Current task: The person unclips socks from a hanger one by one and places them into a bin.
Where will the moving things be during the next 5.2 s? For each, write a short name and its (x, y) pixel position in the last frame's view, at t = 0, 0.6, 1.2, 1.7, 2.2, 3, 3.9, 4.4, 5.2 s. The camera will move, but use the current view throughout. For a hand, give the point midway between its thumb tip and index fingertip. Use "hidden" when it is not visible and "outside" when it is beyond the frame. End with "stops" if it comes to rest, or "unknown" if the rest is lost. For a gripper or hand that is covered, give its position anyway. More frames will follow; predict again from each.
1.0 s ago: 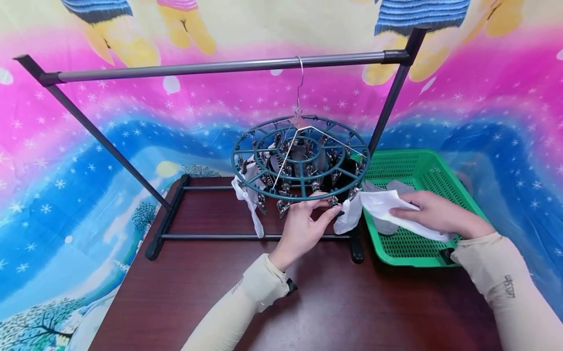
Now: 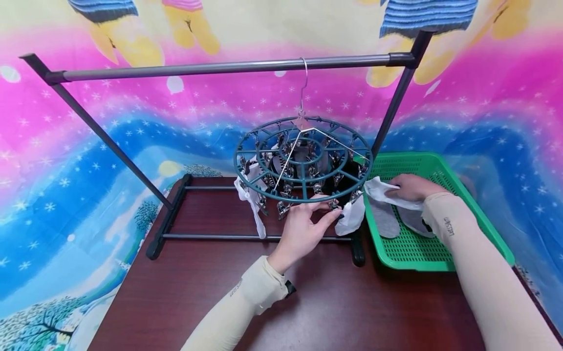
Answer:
white sock: (392, 198) (394, 196) (390, 191) (387, 189) (381, 189) (382, 189) (390, 190) stops
white sock: (351, 216) (351, 216) (351, 216) (351, 216) (351, 216) (351, 216) (351, 216) (351, 224) (352, 232)
left hand: (343, 208) (341, 209) (339, 208) (337, 207) (338, 207) (335, 208) (301, 241) stops
right hand: (389, 193) (396, 188) (406, 182) (405, 179) (398, 189) (397, 189) (376, 204) (373, 215) (361, 222)

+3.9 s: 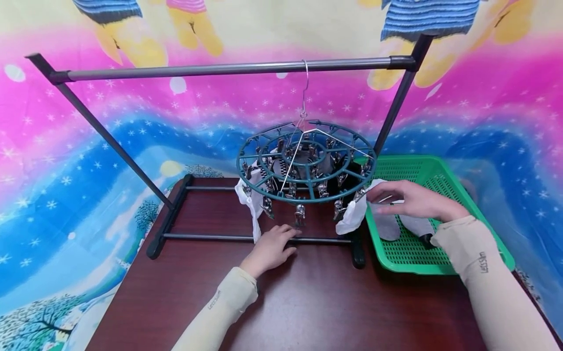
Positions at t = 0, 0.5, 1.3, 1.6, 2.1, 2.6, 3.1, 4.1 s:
white sock: (352, 216) (352, 223) (355, 231) (365, 247) (366, 254) (362, 256) stops
left hand: (302, 242) (300, 245) (301, 245) (314, 245) (329, 224) (336, 221) (343, 212) (342, 213)
right hand: (376, 205) (373, 217) (361, 223) (354, 227) (348, 237) (345, 243) stops

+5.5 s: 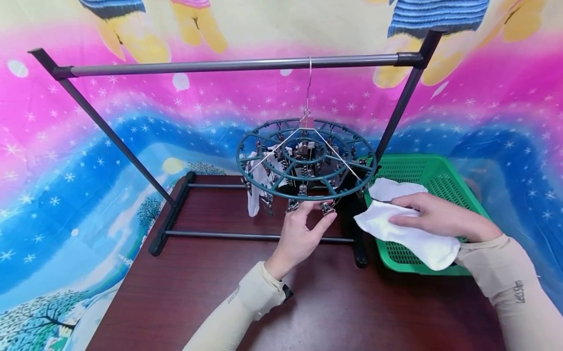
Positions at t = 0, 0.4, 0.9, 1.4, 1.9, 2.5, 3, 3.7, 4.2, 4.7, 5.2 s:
white sock: (409, 232) hidden hidden (422, 220) (403, 220) (398, 218) (399, 213) (395, 210) (395, 204) stops
left hand: (336, 209) (337, 214) (323, 227) (311, 242) stops
right hand: (394, 222) (409, 208) (413, 197) (405, 202) (392, 212) (407, 213) (404, 201) (412, 206) (415, 197) (417, 194) (417, 204)

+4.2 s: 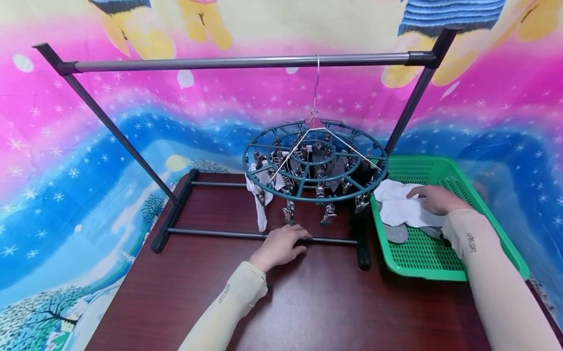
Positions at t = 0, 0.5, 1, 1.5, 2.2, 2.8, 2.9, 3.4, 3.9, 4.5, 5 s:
black sock: (360, 214) (360, 214) (360, 214) (360, 214) (360, 214) (360, 214) (360, 214) (360, 214) (356, 229) (347, 242) (335, 245)
right hand: (422, 199) (423, 196) (424, 206) (423, 207) (423, 197) (393, 186) (388, 188) (375, 200) (366, 213) (355, 231) (345, 237)

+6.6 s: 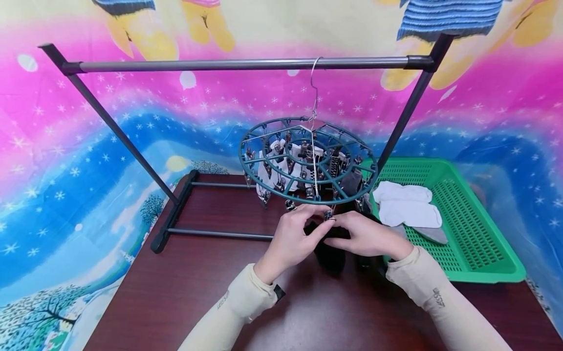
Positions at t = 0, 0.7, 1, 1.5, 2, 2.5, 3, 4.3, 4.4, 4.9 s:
black sock: (330, 253) (344, 251) (352, 258) (351, 256) (350, 257) (350, 256) (351, 259) (396, 244) (405, 229) (425, 184)
left hand: (335, 217) (333, 215) (338, 219) (330, 214) (327, 214) (329, 216) (329, 215) (322, 217) (322, 219) (302, 230)
right hand: (325, 238) (327, 241) (328, 238) (333, 245) (332, 247) (332, 247) (333, 252) (372, 232) (381, 215) (416, 166)

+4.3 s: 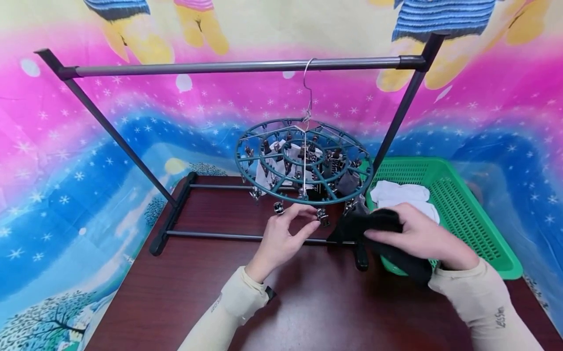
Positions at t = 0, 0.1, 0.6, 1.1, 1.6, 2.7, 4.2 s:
black sock: (393, 245) (402, 230) (422, 184) (406, 179) (392, 196) (389, 209) (389, 209)
left hand: (321, 218) (320, 221) (301, 232) (287, 239) stops
right hand: (370, 233) (378, 216) (413, 166) (400, 167) (385, 184) (397, 188) (399, 190)

